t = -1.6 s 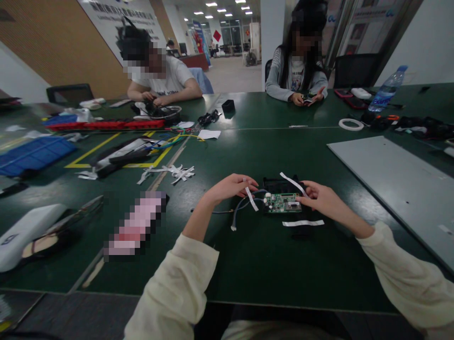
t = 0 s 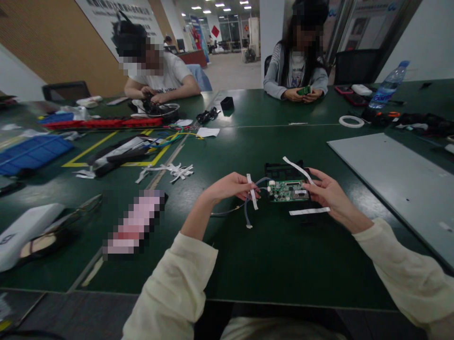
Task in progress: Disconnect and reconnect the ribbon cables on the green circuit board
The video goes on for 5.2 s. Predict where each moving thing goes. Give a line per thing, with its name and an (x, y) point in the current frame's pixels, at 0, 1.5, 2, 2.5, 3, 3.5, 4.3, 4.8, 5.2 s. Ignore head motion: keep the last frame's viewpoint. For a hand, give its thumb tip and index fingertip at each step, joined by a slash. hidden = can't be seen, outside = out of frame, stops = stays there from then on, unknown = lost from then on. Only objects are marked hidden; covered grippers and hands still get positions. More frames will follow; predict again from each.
green circuit board in black bracket with cables: (289, 191) (288, 194) (283, 198) (280, 194) (279, 188) (279, 183) (281, 186) (287, 199) (289, 198)
gray metal display panel: (404, 184) (404, 184) (404, 184) (395, 188) (389, 190) (354, 188) (307, 209) stops
white tape strip: (299, 168) (295, 168) (292, 174) (289, 170) (286, 165) (287, 159) (289, 161) (298, 178) (298, 181)
white tape strip: (309, 211) (311, 215) (305, 215) (304, 209) (304, 202) (308, 197) (309, 200) (312, 219) (313, 219)
white tape strip: (253, 193) (249, 196) (247, 204) (246, 203) (246, 200) (247, 198) (247, 199) (253, 206) (255, 206)
left hand: (260, 186)/(262, 194) (254, 166)/(270, 180) (265, 181)/(277, 182) (262, 176)/(276, 179) (258, 173)/(272, 176) (257, 170)/(273, 171) (257, 170)/(272, 173) (270, 179)/(281, 185) (269, 172)/(282, 184)
right hand: (304, 185)/(305, 170) (304, 188)/(302, 171) (314, 179)/(305, 168) unknown

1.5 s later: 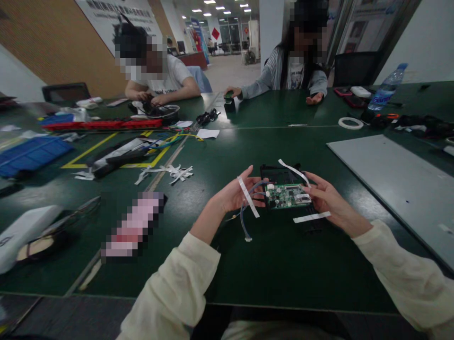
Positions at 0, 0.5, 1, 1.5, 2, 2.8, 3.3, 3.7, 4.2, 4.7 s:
green circuit board in black bracket with cables: (287, 195) (282, 199) (280, 195) (278, 190) (279, 185) (281, 187) (287, 201) (288, 200) (293, 201) (298, 201)
gray metal display panel: (404, 186) (404, 186) (395, 189) (389, 192) (354, 190) (307, 211) stops
white tape strip: (294, 170) (292, 176) (289, 172) (286, 167) (287, 161) (289, 163) (298, 180) (298, 183) (304, 182) (310, 182)
white tape strip: (311, 217) (305, 217) (303, 211) (304, 204) (308, 198) (309, 202) (312, 221) (313, 220) (319, 223) (324, 223)
white tape strip: (248, 197) (246, 206) (246, 205) (245, 202) (246, 200) (246, 201) (253, 208) (254, 208) (257, 206) (261, 205)
left hand: (253, 168)/(270, 182) (264, 183)/(277, 184) (261, 178)/(276, 181) (258, 175)/(272, 178) (256, 172)/(272, 173) (256, 172)/(272, 174) (270, 181)/(281, 187) (268, 174)/(282, 186) (273, 176)/(287, 182) (279, 174)/(291, 180)
right hand: (303, 190)/(301, 173) (313, 180)/(305, 169) unknown

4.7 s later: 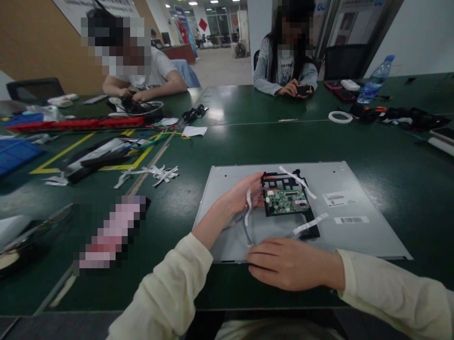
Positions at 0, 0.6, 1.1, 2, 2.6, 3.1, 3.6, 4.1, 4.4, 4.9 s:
white tape strip: (298, 180) (294, 181) (288, 179) (284, 177) (291, 179) (292, 180) (296, 171) (289, 176) (291, 179) (296, 176)
white tape strip: (311, 223) (318, 216) (313, 219) (302, 225) (309, 222) stops
white tape strip: (249, 206) (251, 206) (250, 206) (249, 222) hidden hidden hidden (252, 214) stops
left hand: (266, 174)/(279, 179) (265, 171)/(277, 183) (260, 168)/(276, 180) (274, 194)/(277, 176) (281, 216)/(291, 197) (281, 217)/(291, 196) (279, 215)/(287, 195) (267, 177)/(270, 167) (281, 172)/(281, 170) (285, 168)/(283, 166)
right hand: (262, 278)/(254, 273) (273, 245)/(260, 239) (284, 216)/(275, 202) (291, 198)/(283, 192) (307, 186)/(303, 184) (304, 185)/(305, 187) (307, 177)/(308, 179) (304, 183)/(304, 183) (305, 186)/(303, 186) (308, 184)/(305, 183)

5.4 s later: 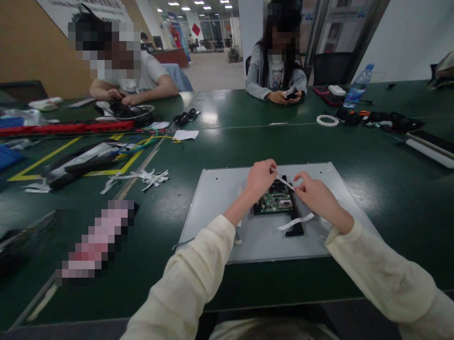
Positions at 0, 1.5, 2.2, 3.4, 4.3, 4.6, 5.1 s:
left hand: (275, 172)/(277, 170) (272, 174)/(279, 171) (270, 176)/(274, 180) (273, 175)/(275, 176) (294, 227)/(294, 236) (287, 223)/(288, 229) (288, 224)/(286, 228)
right hand: (298, 188)/(295, 181) (299, 189)/(296, 186) (298, 195)/(294, 194) (305, 212)/(306, 214) (318, 222)/(310, 224) (317, 217)/(311, 217) (307, 218)/(310, 220)

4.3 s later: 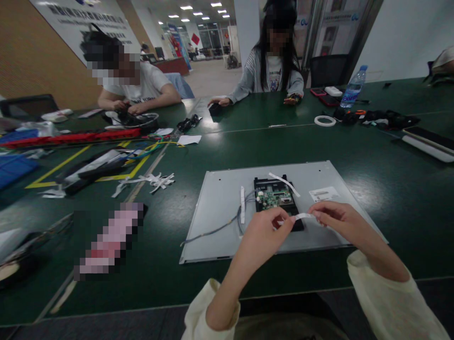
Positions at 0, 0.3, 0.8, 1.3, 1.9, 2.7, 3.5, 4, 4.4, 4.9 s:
white tape strip: (303, 215) (301, 214) (299, 217) (298, 216) (300, 217) (296, 219) (291, 221) (288, 216) stops
white tape strip: (243, 204) (243, 204) (243, 204) (243, 204) (243, 204) (243, 204) (242, 207) (241, 208) (238, 207) (240, 216)
left hand: (293, 219)/(294, 228) (287, 217)/(288, 223) (289, 218)/(287, 223) (288, 219)/(287, 220) (285, 219)/(282, 222) (275, 227)/(275, 230) (243, 192)/(245, 190) (239, 193)/(240, 192) (233, 190)/(232, 187) (236, 200)/(238, 198)
right hand: (315, 214)/(309, 218) (316, 211)/(310, 211) (307, 212)/(310, 215) (307, 214)/(309, 216) (315, 215)/(317, 213) (317, 218)/(313, 215) (314, 218)/(310, 213) (309, 218)/(304, 211) (275, 208)/(268, 205) (256, 215)/(246, 211)

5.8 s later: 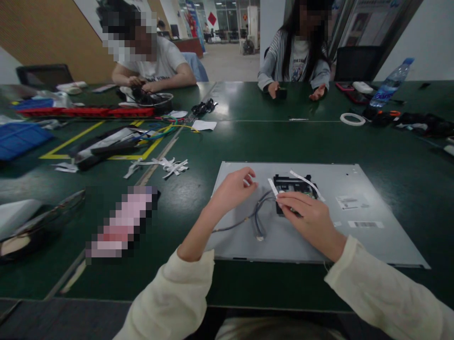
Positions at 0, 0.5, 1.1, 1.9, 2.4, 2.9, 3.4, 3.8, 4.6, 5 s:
white tape strip: (337, 224) (337, 224) (337, 224) (337, 224) (337, 224) (337, 224) (337, 224) (337, 224) (324, 221) (327, 214)
white tape strip: (274, 188) (268, 191) (261, 193) (263, 189) (261, 198) (260, 199) (260, 200) (261, 202) (261, 199) (266, 186)
left hand: (256, 186)/(257, 181) (254, 205)/(253, 209) (256, 202)/(247, 214) (260, 179)/(255, 186) (259, 188)/(260, 180) (259, 187)/(263, 189) (260, 190)/(258, 190) (258, 186)/(254, 181) (262, 189)/(253, 184) (255, 174)/(246, 178)
right hand: (284, 208)/(275, 204) (276, 208)/(270, 203) (271, 214)/(264, 210) (278, 207)/(269, 202) (270, 217)/(262, 216) (269, 219)/(262, 220) (269, 224)/(261, 221) (268, 231)/(263, 231) (261, 264)/(245, 243) (262, 242)/(250, 221)

